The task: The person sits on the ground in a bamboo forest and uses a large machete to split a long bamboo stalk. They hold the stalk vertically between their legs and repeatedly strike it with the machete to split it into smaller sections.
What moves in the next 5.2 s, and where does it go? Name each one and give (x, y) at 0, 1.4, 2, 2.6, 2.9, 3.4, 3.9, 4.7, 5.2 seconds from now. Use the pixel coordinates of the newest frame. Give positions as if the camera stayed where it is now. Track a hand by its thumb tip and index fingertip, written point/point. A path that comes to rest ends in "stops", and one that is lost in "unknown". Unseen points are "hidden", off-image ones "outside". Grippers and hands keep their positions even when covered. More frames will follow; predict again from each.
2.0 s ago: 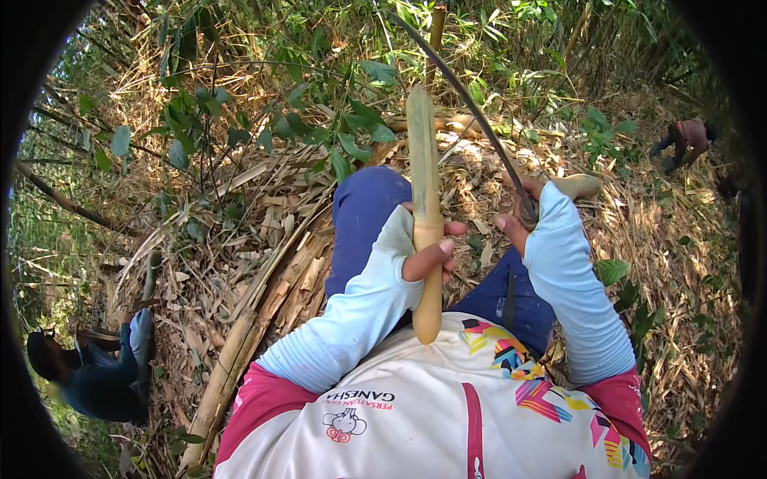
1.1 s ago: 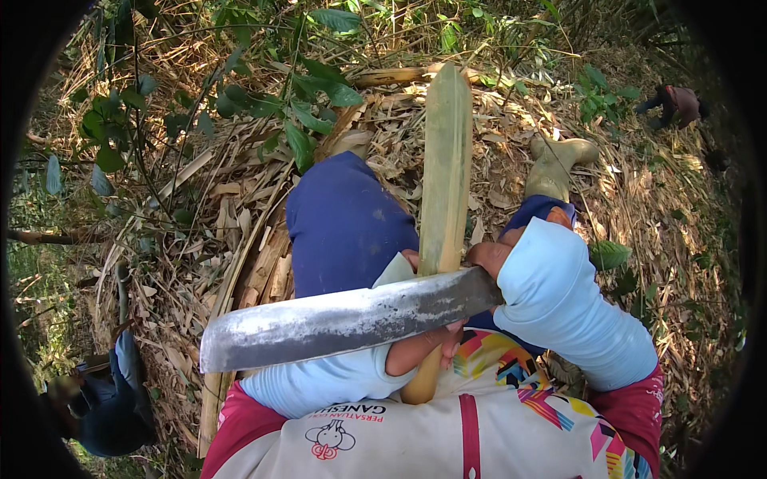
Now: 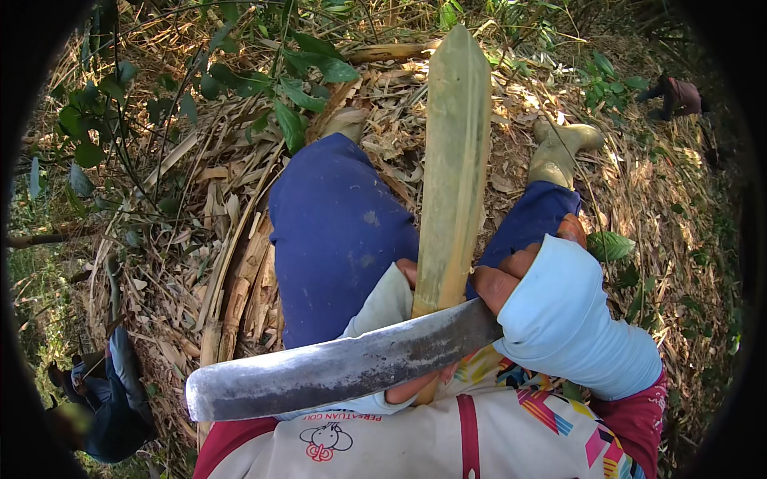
large steel machete: (374, 362) (384, 351) (386, 352) (389, 341) (387, 331) (390, 323) (389, 311) (400, 321) (398, 299)
left hand: (484, 339)/(487, 311) (484, 346)/(486, 315) (484, 348)/(488, 318) (486, 353)/(490, 320) (482, 347)/(484, 314) (477, 345)/(469, 322) (467, 346)/(463, 333) (470, 343)/(468, 316) (476, 336)/(472, 333)
right hand: (486, 323)/(494, 282) (505, 304)/(510, 271) (517, 307)/(510, 271) (513, 299)/(518, 275) (515, 292)/(520, 268) (526, 286)/(524, 255) (525, 276)/(529, 258) (533, 276)/(533, 254) (535, 259)/(536, 238)

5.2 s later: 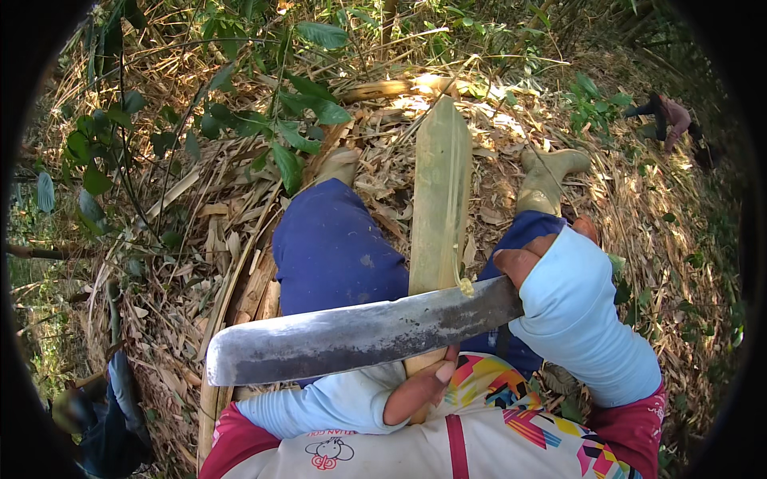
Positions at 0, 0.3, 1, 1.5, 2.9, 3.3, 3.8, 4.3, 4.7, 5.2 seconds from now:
large steel machete: (388, 332) (388, 312) (383, 205) (389, 145) (383, 364) (383, 337) (386, 341) (388, 294) (390, 244) (467, 39)
pointed bamboo piece: (435, 257) (433, 259) (429, 268) (423, 266) (421, 264) (425, 265) (426, 263) (427, 242) (426, 286) (437, 273)
left hand: (458, 362)/(456, 360) (452, 370)/(448, 357) (446, 363)/(427, 333) (448, 361)/(430, 316) (446, 359)/(440, 329) (445, 368)/(448, 349) (447, 367)/(446, 357) (449, 373)/(441, 336) (445, 372)/(430, 330) (447, 382)/(441, 345)
right hand: (512, 290)/(512, 272) (525, 284)/(515, 252) (532, 206)/(530, 177) (503, 174)/(532, 158) (493, 325)/(491, 294) (503, 301)/(508, 280) (512, 303)/(512, 285) (525, 261)/(525, 245) (534, 234)/(527, 207) (575, 154)/(577, 125)

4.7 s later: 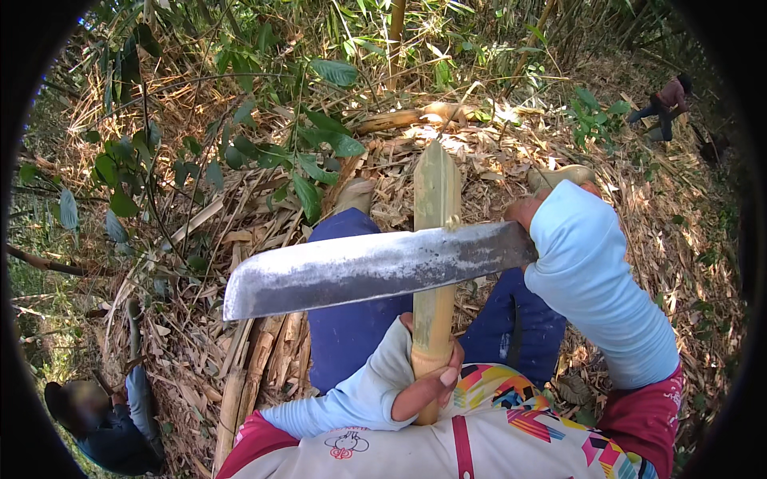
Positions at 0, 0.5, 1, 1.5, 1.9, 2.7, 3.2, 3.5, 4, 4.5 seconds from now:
large steel machete: (401, 262) (457, 79) (396, 359) (397, 362) (399, 349) (398, 297) (442, 77) (395, 204) (391, 363) (391, 308)
pointed bamboo piece: (434, 297) (443, 285) (430, 280) (432, 281) (430, 282) (432, 254) (441, 285) (436, 284) (425, 285) (427, 264)
left hand: (453, 372)/(438, 336) (455, 381)/(449, 349) (452, 378)/(447, 365) (442, 357)/(456, 336) (456, 368)/(457, 350) (454, 370)/(441, 334) (452, 379)/(441, 340) (452, 374)/(438, 338) (453, 371)/(449, 359) (451, 376)/(443, 340)
right hand: (527, 247)/(519, 223) (559, 171)/(558, 145) (499, 321)/(488, 285) (499, 321)/(492, 291) (506, 305)/(495, 281) (517, 266)/(509, 244) (545, 156)/(542, 121) (542, 242)/(527, 206) (490, 325)/(480, 294) (516, 292)/(495, 250)

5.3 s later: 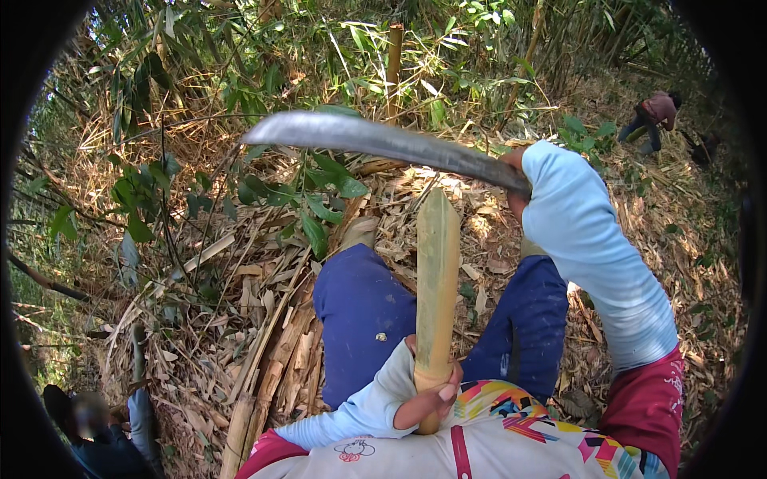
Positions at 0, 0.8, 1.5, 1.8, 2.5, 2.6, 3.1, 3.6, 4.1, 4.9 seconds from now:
large steel machete: (413, 147) (393, 379) (398, 350) (399, 342) (400, 318) (401, 318) (395, 246) (454, 149) (401, 360) (402, 287)
pointed bamboo piece: (436, 311) (437, 303) (440, 303) (439, 299) (438, 277) (438, 277) (433, 309) (438, 307) (432, 306) (439, 317)
left hand: (451, 388)/(440, 353) (449, 371)/(444, 344) (460, 373)/(456, 362) (458, 374)/(453, 359) (453, 382)/(441, 341) (452, 382)/(441, 342) (452, 380)/(435, 345) (453, 384)/(431, 346) (456, 374)/(451, 358) (453, 382)/(440, 345)
right hand: (514, 193)/(511, 173) (481, 348)/(477, 325) (487, 320)/(488, 306) (503, 319)/(487, 293) (498, 287)/(493, 276) (499, 285)/(494, 274) (506, 228)/(505, 206) (513, 236)/(522, 207) (486, 336)/(481, 315) (510, 283)/(503, 259)

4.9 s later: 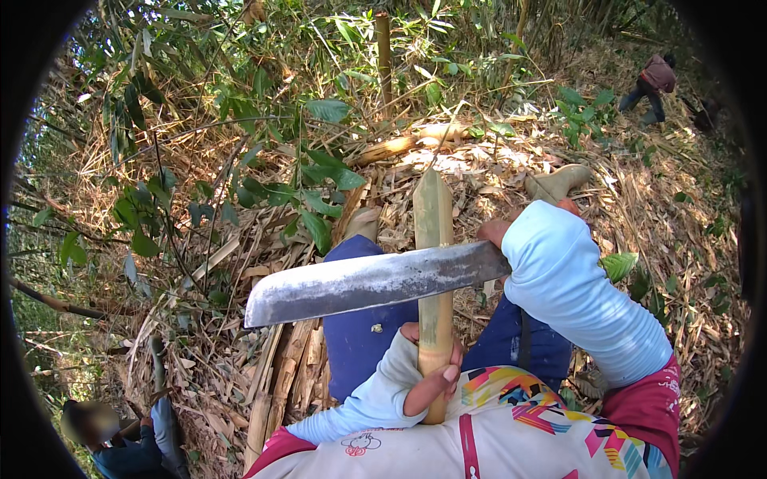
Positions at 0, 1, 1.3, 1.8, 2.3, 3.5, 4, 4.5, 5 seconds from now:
large steel machete: (395, 277) (437, 159) (404, 325) (396, 329) (392, 295) (403, 325) (404, 346) (406, 353) (398, 304)
pointed bamboo piece: (435, 304) (433, 296) (428, 287) (428, 288) (430, 317) (427, 289) (431, 296) (431, 295) (430, 267)
left hand: (453, 371)/(438, 333) (452, 372)/(434, 332) (455, 365)/(448, 335) (455, 367)/(452, 355) (453, 369)/(442, 331) (453, 366)/(440, 330) (455, 364)/(455, 351) stops
right hand: (507, 265)/(498, 239) (521, 230)/(514, 196) (495, 306)/(490, 287) (489, 296)/(490, 286) (503, 293)/(487, 258) (502, 313)/(490, 281) (501, 310)/(493, 291) (500, 312)/(494, 292) (503, 286)/(492, 260)

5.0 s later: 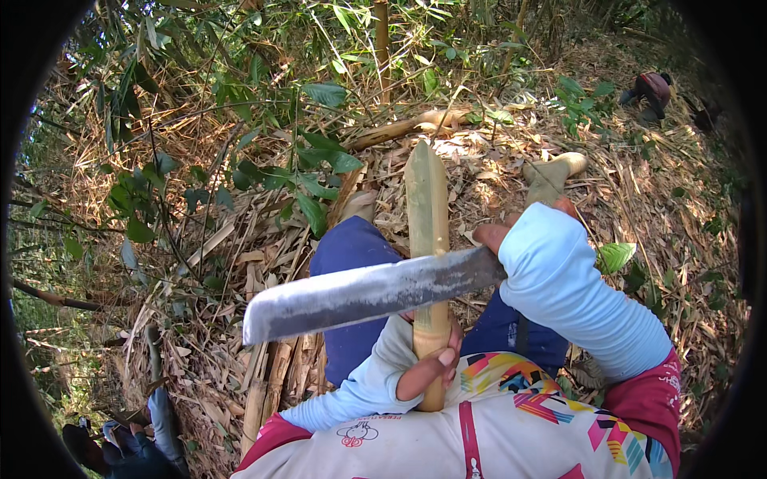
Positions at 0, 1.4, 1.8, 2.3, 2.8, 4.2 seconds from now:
large steel machete: (395, 286) (392, 276) (397, 292) (395, 263) (392, 252) (389, 300)
pointed bamboo piece: (429, 248) (430, 297) (427, 251) (426, 287) hidden (424, 257)
left hand: (455, 353)/(449, 332) (451, 359)/(436, 314) (452, 357)/(444, 322) (447, 358)/(431, 315) unknown
right hand: (504, 270)/(492, 242) (503, 268)/(488, 236) (501, 282)/(489, 246) (497, 234)/(493, 221) (489, 229)/(490, 214) (497, 274)/(488, 245)

